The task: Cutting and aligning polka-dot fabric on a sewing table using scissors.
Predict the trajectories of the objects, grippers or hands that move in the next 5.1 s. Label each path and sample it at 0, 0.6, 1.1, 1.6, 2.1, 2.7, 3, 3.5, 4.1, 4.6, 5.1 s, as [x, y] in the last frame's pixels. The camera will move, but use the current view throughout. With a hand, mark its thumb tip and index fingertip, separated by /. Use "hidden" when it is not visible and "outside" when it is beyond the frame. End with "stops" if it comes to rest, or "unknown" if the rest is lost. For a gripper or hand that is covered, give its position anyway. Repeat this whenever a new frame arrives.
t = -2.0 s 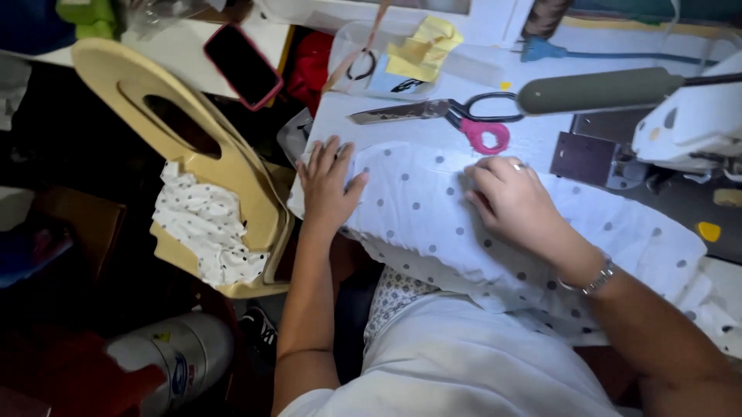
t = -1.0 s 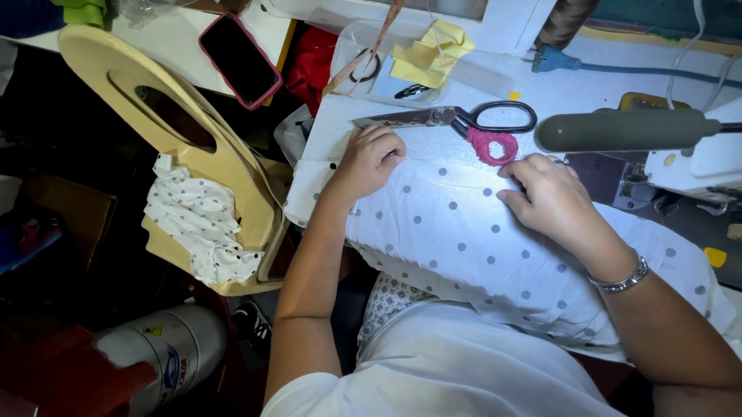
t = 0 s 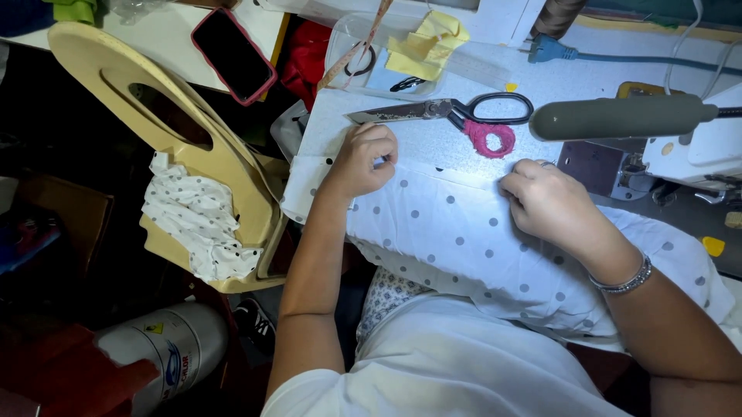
white fabric with grey polka dots: [487, 246] [491, 251] [492, 254] [493, 252] [494, 252] [494, 251] [493, 250] [494, 250] [496, 257] [497, 260] [491, 259]
left hand: [387, 158]/[387, 166] [377, 157]/[392, 154] [373, 153]/[389, 162] [380, 150]/[390, 160] [379, 149]/[389, 160] [378, 149]/[387, 160] [378, 151]/[387, 161] [377, 156]/[388, 161] [370, 158]/[381, 183] [376, 164]/[384, 187] [410, 207]/[391, 176]
right hand: [513, 192]/[506, 195] [510, 194]/[508, 183] [509, 192]/[520, 192] [518, 180]/[516, 189] [533, 191]/[522, 196] [522, 189]/[519, 184] [522, 185]/[517, 187] [526, 185]/[523, 191] [535, 191]/[515, 191] [531, 196]/[522, 201] [520, 213]/[514, 208]

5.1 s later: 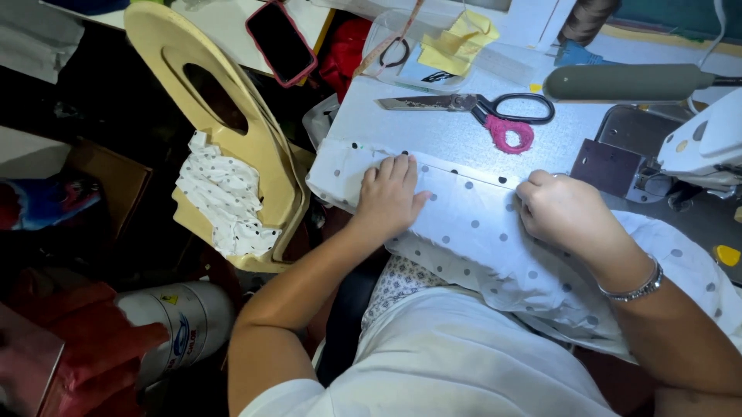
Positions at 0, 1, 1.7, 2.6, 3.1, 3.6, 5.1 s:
white fabric with grey polka dots: [501, 247] [503, 250] [501, 248] [481, 237] stops
left hand: [427, 189]/[413, 160] [475, 222]/[479, 176] [475, 221]/[474, 180] [394, 181]/[375, 143] [393, 182]/[382, 150] [400, 187]/[382, 153] [432, 199]/[414, 153]
right hand: [533, 205]/[528, 201] [514, 208]/[497, 186] [478, 177]/[466, 167] [443, 196]/[438, 165] stops

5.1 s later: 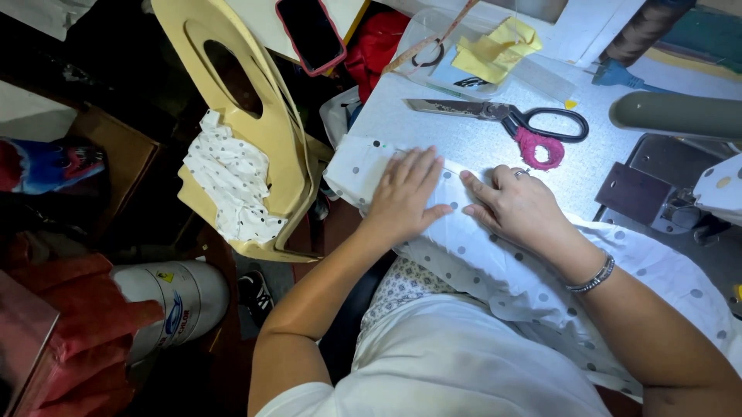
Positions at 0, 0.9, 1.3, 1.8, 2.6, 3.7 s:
white fabric with grey polka dots: [501, 251] [520, 260] stops
left hand: [453, 208]/[439, 158] [493, 236]/[493, 185] [494, 232]/[492, 183] [494, 221]/[485, 182] [496, 213]/[485, 174] [495, 225]/[490, 181]
right hand: [466, 207]/[464, 175] [515, 209]/[508, 204] [536, 198]/[534, 199] [539, 197]/[536, 191] [545, 206]/[543, 200] [543, 210]/[542, 216]

